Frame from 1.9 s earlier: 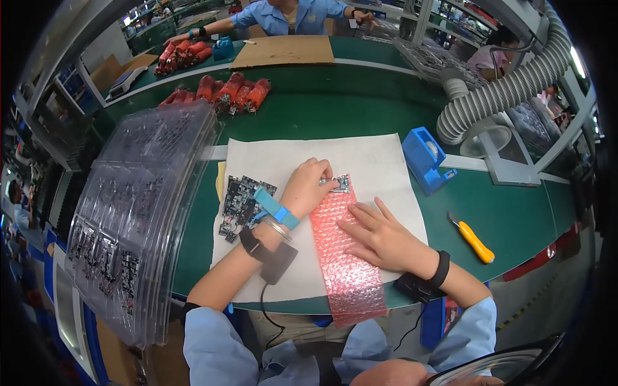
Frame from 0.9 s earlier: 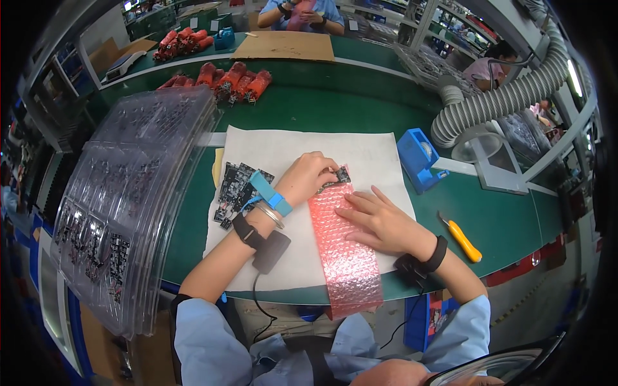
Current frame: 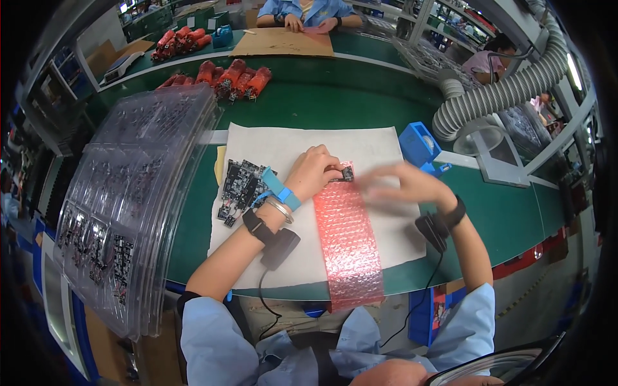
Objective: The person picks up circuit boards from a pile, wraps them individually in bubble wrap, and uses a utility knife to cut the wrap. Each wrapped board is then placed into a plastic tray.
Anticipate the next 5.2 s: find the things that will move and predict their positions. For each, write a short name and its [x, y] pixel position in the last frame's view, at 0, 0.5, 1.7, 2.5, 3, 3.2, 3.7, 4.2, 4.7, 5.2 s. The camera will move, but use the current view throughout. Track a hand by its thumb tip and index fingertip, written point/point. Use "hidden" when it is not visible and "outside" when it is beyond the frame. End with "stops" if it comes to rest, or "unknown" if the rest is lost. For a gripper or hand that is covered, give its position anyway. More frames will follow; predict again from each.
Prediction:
left hand: [338, 175]/[339, 167] [320, 169]/[315, 155] [320, 179]/[316, 168] [321, 180]/[318, 169] [321, 173]/[316, 162] [321, 175]/[318, 164] [325, 180]/[319, 166] [321, 184]/[323, 175] [320, 184]/[322, 177] [325, 186]/[325, 180]
right hand: [372, 201]/[358, 184] [345, 179]/[339, 162] [348, 180]/[344, 161] [353, 185]/[350, 169] [349, 175]/[345, 161] [348, 175]/[344, 162] [349, 181]/[350, 169] [353, 189]/[355, 178] [353, 189]/[357, 178] [356, 198]/[357, 188]

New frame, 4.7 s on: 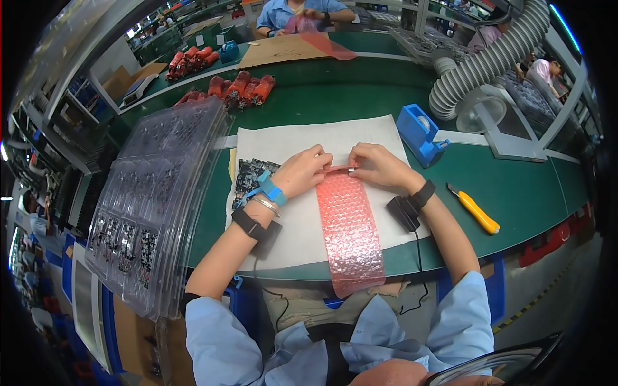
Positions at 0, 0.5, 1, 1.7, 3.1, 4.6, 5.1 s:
pink bubble wrap strip: [349, 232] [344, 232] [350, 232] [356, 233] [355, 232] [353, 237] [366, 239]
black circuit board: hidden hidden hidden [269, 183] [347, 176] [345, 187] hidden
left hand: [323, 175]/[324, 168] [328, 176]/[327, 171] [333, 187]/[326, 177] [360, 218]/[345, 181] [316, 184]/[321, 170] [334, 192]/[332, 179] [341, 207]/[338, 191]
right hand: [354, 176]/[357, 165] [357, 184]/[358, 174] [359, 185]/[358, 176] [352, 169]/[348, 164] [350, 187]/[347, 173] [361, 191]/[362, 180] [368, 200]/[371, 195]

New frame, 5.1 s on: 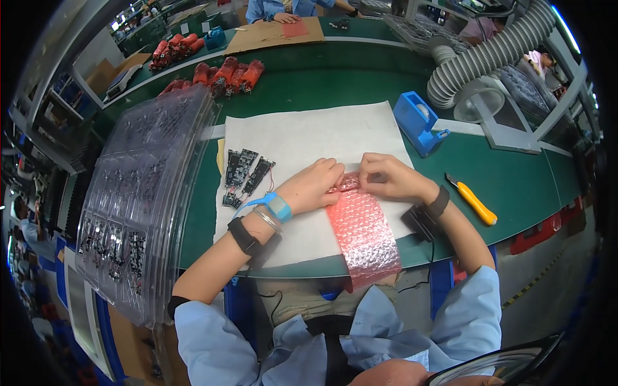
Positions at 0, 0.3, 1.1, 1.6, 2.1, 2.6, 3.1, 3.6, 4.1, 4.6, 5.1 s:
pink bubble wrap strip: [364, 232] [363, 233] [360, 230] [356, 228] [351, 230] [353, 231] [354, 229] [364, 229] [360, 230] [360, 231] [360, 235]
black circuit board: [243, 167] [243, 167] [243, 167] [245, 163] [242, 151] [309, 186] [333, 145] [327, 149] [340, 149] [347, 163] [346, 180]
left hand: [336, 198]/[334, 182] [339, 197]/[337, 181] [334, 192]/[329, 182] [247, 176]/[232, 171] [238, 159]/[232, 156] [298, 191]/[302, 181] [329, 148]/[322, 134] [357, 212]/[345, 180] [332, 192]/[340, 184] [330, 194]/[325, 182] [332, 198]/[330, 177]
right hand: [365, 190]/[368, 186] [363, 188]/[370, 183] [362, 188]/[354, 174] [360, 187]/[353, 175] [358, 188]/[350, 175] [358, 189]/[349, 175] [358, 190]/[351, 176] [338, 153]/[331, 140] [342, 153]/[339, 143] [362, 154]/[368, 153] [359, 172]/[363, 177]

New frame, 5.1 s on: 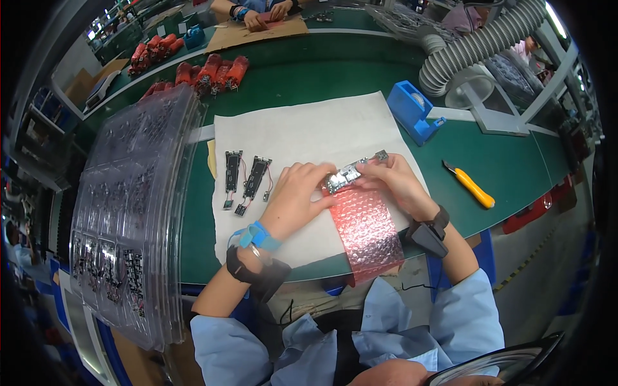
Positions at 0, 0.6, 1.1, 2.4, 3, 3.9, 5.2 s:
pink bubble wrap strip: [366, 230] [364, 228] [362, 228] [335, 225] [341, 221] [339, 219] [334, 224]
black circuit board: [256, 177] [256, 177] [256, 177] [256, 177] [256, 177] [266, 166] [342, 166]
left hand: [334, 194]/[330, 172] [335, 189]/[334, 177] [337, 186]/[330, 171] [329, 192]/[325, 173] [327, 187]/[320, 165] [266, 187]/[256, 173] [320, 178]/[329, 160]
right hand: [359, 165]/[362, 170] [369, 171]/[378, 167] [358, 175]/[349, 167] [357, 189]/[356, 172] [357, 176]/[346, 158] [343, 178]/[342, 160] [344, 181]/[344, 160]

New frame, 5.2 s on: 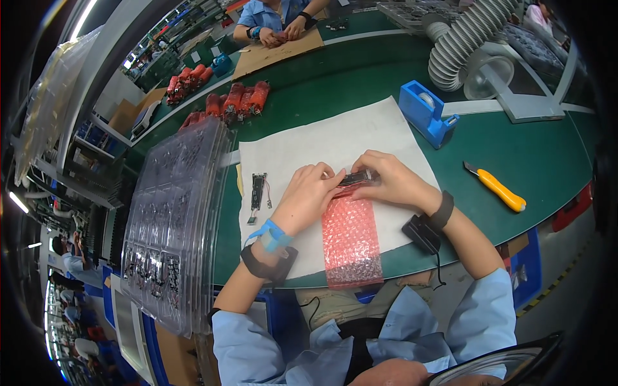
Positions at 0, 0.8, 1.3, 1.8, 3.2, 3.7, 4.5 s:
pink bubble wrap strip: [350, 234] [350, 235] [349, 236] [348, 233] [337, 233] [337, 241] [347, 231]
black circuit board: [355, 179] [352, 180] [350, 181] [343, 186] [345, 196] hidden hidden
left hand: [336, 192]/[344, 173] [338, 195]/[337, 175] [334, 193]/[337, 177] [337, 194]/[334, 178] [336, 203]/[329, 180] [337, 219]/[327, 201] [337, 200]/[336, 175]
right hand: [357, 193]/[357, 173] [361, 190]/[353, 173] [360, 188]/[354, 173] [361, 192]/[354, 180] [361, 196]/[357, 176] [363, 218]/[359, 198] [365, 200]/[360, 178]

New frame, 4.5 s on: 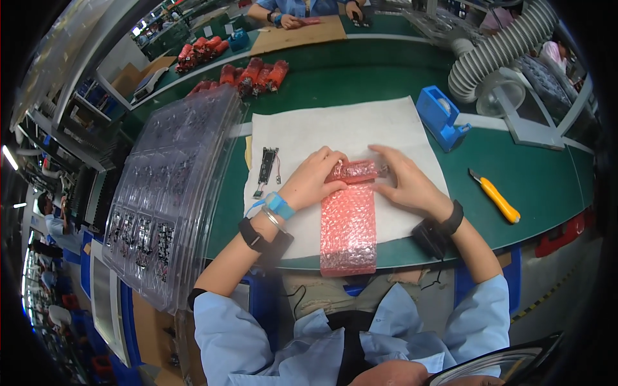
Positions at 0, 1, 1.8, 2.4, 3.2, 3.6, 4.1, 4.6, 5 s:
pink bubble wrap strip: [349, 219] [359, 219] [352, 221] [373, 224] [365, 220] stops
black circuit board: [267, 166] [267, 166] [267, 166] [267, 166] [327, 100] [360, 130] [372, 131] [357, 133] [348, 169]
left hand: [342, 187]/[345, 162] [339, 190]/[355, 161] [337, 193]/[338, 177] [336, 195]/[347, 178] [334, 190]/[330, 166] [340, 184]/[332, 155] [340, 185]/[334, 158] [341, 185]/[330, 153] [340, 186]/[328, 153]
right hand: [371, 190]/[369, 168] [366, 196]/[369, 181] [365, 236]/[356, 213] [294, 159]/[277, 151] [334, 124]/[337, 112] [363, 154]/[355, 135] [369, 148]/[366, 133] [353, 143]/[363, 138] [351, 176]/[354, 160]

